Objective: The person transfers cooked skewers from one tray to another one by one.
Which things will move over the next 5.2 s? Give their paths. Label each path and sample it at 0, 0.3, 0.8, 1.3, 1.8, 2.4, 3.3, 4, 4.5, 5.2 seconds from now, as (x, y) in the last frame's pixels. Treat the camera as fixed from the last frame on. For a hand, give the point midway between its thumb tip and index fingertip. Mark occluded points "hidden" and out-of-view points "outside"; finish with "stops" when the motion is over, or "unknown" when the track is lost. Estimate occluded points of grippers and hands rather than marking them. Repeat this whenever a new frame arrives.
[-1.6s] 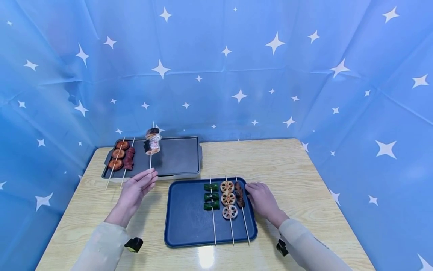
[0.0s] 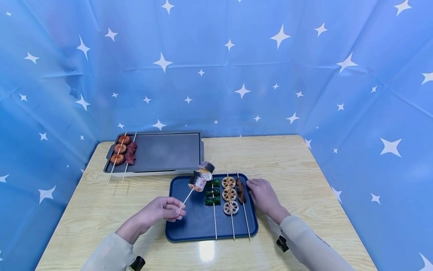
silver fish chunk skewer: (202, 177) (202, 185) (197, 192) (193, 191) (197, 191) (199, 193) stops
left hand: (187, 210) (185, 218) (180, 224) (183, 224) (197, 226) (201, 230) (204, 234) (198, 220) (180, 199) (150, 186)

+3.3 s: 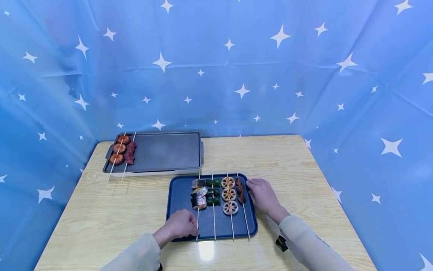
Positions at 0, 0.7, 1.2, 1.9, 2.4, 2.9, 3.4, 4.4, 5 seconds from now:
left hand: (203, 234) (197, 220) (180, 199) (149, 186) (126, 176) (121, 181) (130, 182) (133, 179) (135, 174)

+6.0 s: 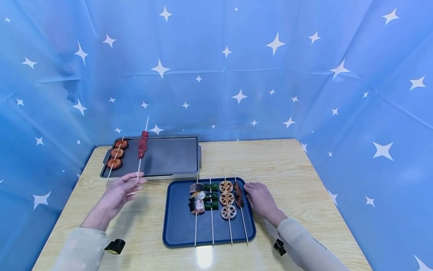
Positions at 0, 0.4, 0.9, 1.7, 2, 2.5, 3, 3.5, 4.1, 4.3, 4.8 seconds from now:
red meat skewer: (143, 145) (159, 151) (177, 173) (171, 200) (171, 204) (175, 207) (180, 205) (185, 207) stops
left hand: (147, 177) (160, 185) (171, 208) (158, 237) (157, 240) (165, 241) (178, 240) (189, 241) (188, 237) (184, 232) (157, 199)

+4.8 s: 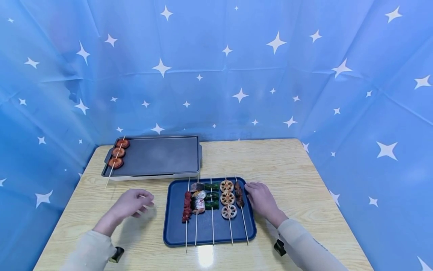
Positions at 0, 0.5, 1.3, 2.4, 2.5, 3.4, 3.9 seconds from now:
round orange-brown mushroom skewer: (118, 153) (118, 153) (118, 153) (119, 151) (119, 151) (118, 147) (124, 141)
left hand: (158, 198) (114, 175) (111, 182) (116, 177) (116, 176) (113, 171) (120, 173)

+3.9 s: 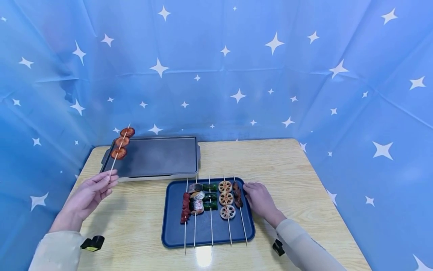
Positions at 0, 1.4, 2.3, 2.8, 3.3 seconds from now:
round orange-brown mushroom skewer: (122, 142) (153, 178) (161, 202) (171, 202) (172, 201)
left hand: (117, 175) (142, 222) (143, 246) (156, 243) (165, 241)

